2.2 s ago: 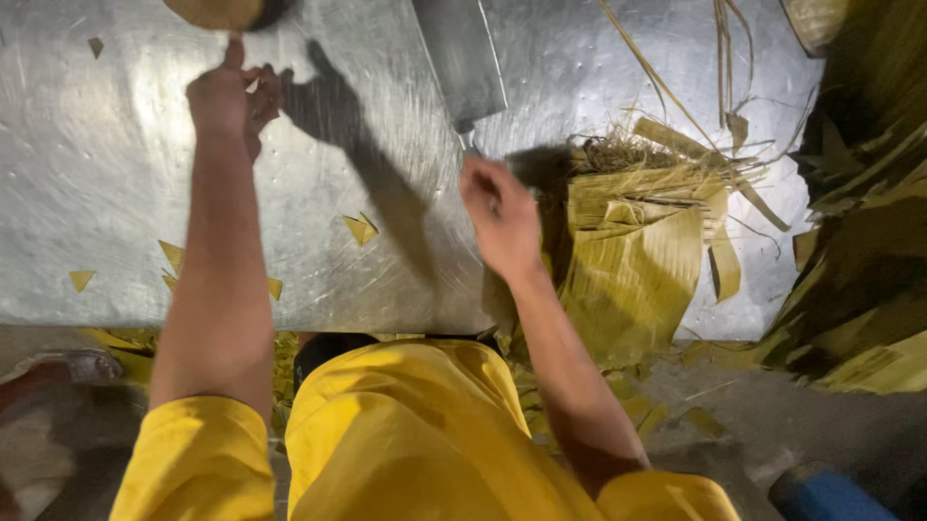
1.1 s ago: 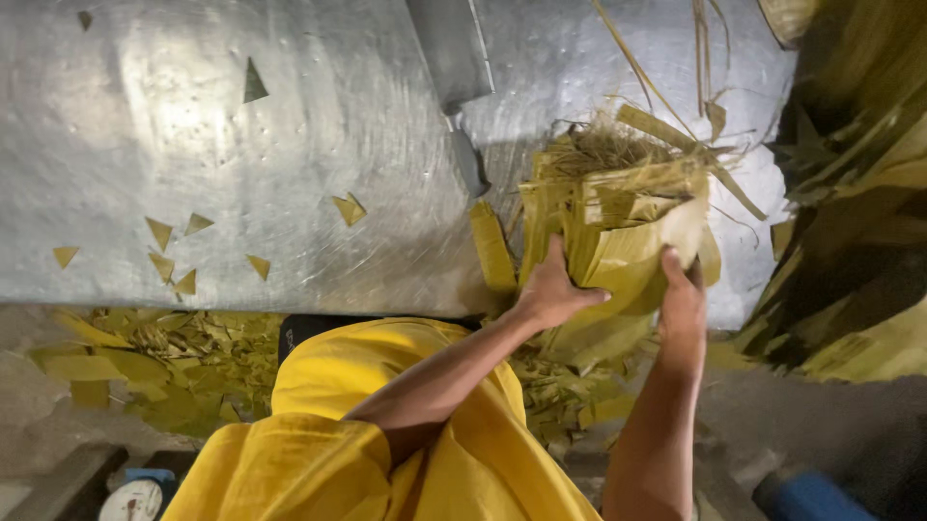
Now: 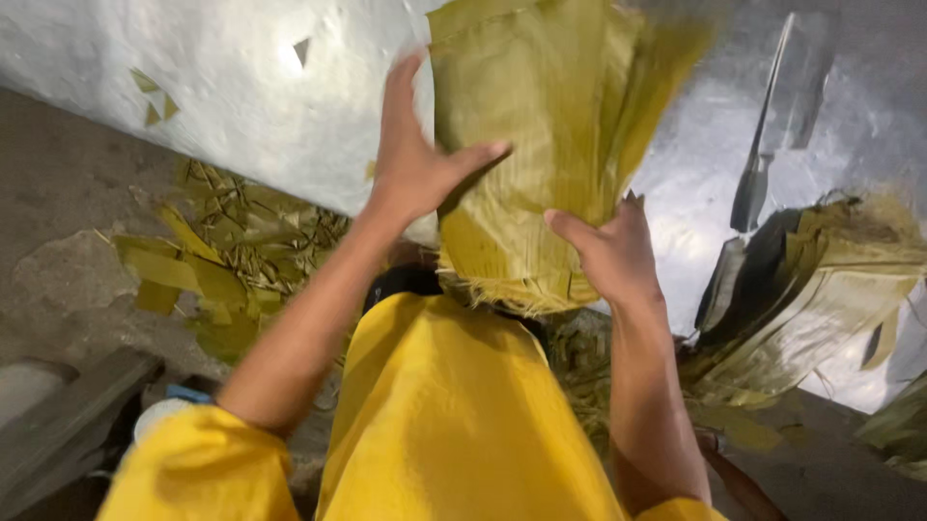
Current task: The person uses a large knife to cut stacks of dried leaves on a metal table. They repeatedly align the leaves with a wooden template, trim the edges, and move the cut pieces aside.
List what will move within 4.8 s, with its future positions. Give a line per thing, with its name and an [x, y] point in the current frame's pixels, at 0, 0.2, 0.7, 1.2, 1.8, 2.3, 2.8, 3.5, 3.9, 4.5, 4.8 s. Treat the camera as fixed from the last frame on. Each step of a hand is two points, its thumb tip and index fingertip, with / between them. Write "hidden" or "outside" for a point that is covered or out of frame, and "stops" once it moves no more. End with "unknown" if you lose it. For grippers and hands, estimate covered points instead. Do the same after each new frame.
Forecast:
stack of yellow-green leaves: [536, 152] [540, 165] [478, 124] [585, 79] [477, 256] [459, 104] [458, 97] [479, 245] [476, 218] [440, 101] [370, 50]
left hand: [507, 157]/[448, 90] [470, 189]/[449, 179] [438, 190]/[425, 187] [431, 185]/[436, 157] [407, 172]/[425, 145] [402, 180]/[390, 189] [420, 220]/[406, 182] [404, 127]/[421, 113] [389, 137]/[409, 103] [373, 176]/[378, 150] [409, 188]/[409, 187]
right hand: [555, 218]/[566, 200] [579, 223]/[590, 212] [491, 206]/[506, 204] [506, 194]/[515, 181] [508, 186]/[507, 161] [466, 211]/[485, 214] [443, 209]/[448, 202] [471, 181]/[485, 159] [468, 177]/[488, 155] [443, 177]/[470, 150] [641, 144]/[693, 127]

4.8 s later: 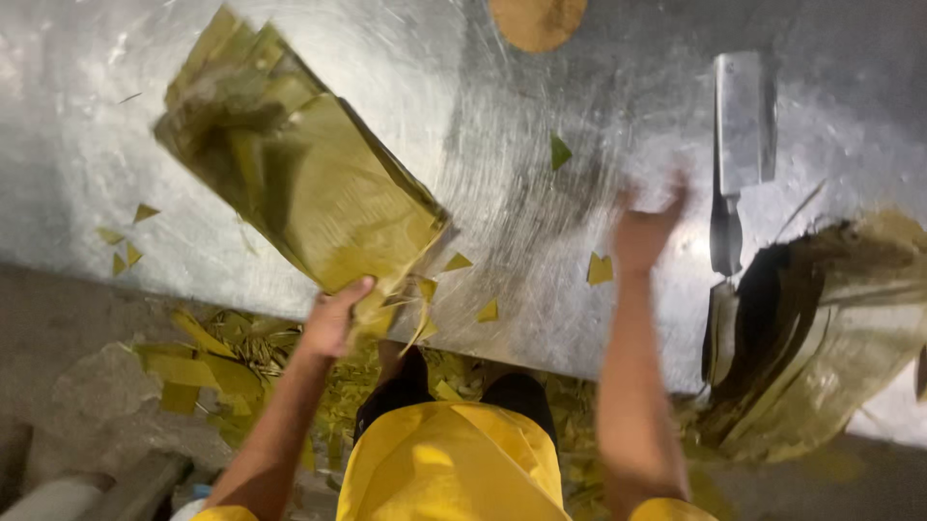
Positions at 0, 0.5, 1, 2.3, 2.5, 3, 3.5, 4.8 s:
large steel cleaver: [740, 148] [735, 190] [435, 221] [405, 139] [404, 201] [430, 221] [438, 257] [423, 286]
stack of yellow-green leaves: [304, 166] [326, 212] [321, 216] [318, 218] [318, 217] [313, 218] [318, 215] [299, 294]
left hand: [372, 280]/[379, 271] [414, 294]/[415, 302] [410, 216]/[414, 197] [420, 221]/[422, 199] [417, 221]/[420, 203] [416, 217]/[419, 196] [416, 220]/[420, 201] [383, 247]/[379, 236]
right hand: [613, 190]/[668, 164] [702, 231]/[747, 212] [461, 294]/[478, 280] [428, 220]/[442, 222] [417, 282]/[425, 294] [443, 293]/[449, 297] [438, 334]/[453, 328] [436, 328]/[445, 318]

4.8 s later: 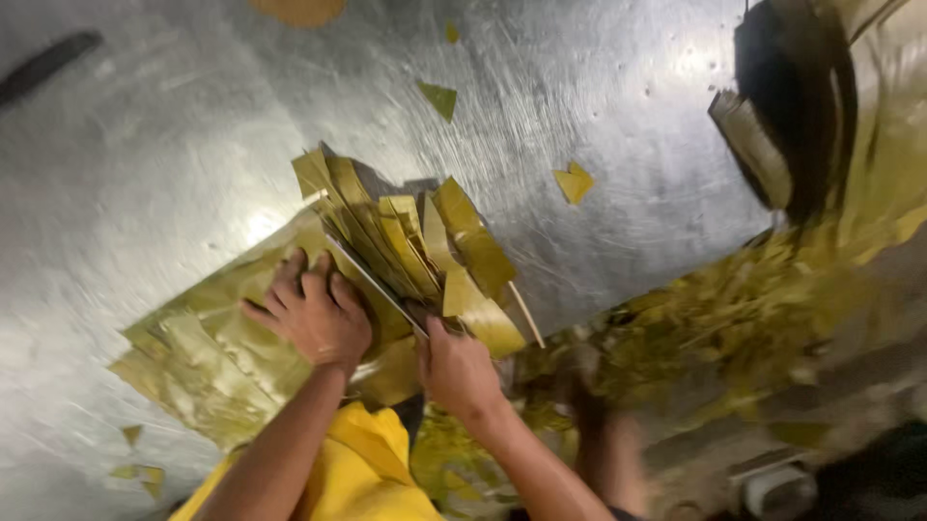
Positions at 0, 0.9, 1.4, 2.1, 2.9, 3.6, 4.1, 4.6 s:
large steel cleaver: [380, 287] [389, 231] [393, 217] [381, 216] [408, 228] [411, 231] [345, 100] [417, 237]
stack of yellow-green leaves: [261, 330] [233, 266] [236, 269] [240, 271] [233, 278] [221, 270] [235, 252] [219, 270]
left hand: [334, 251]/[328, 241] [340, 241]/[335, 221] [344, 245]/[340, 226] [350, 246]/[343, 223] [344, 248]/[343, 228] [336, 241]/[336, 223] [341, 235]/[338, 214] [336, 251]/[339, 239]
right hand: [418, 318]/[426, 303] [388, 302]/[408, 290] [391, 284]/[410, 278] [378, 273]/[397, 259] [408, 301]/[421, 301] [415, 309]/[425, 286] [360, 215]/[376, 200] [417, 313]/[428, 313]

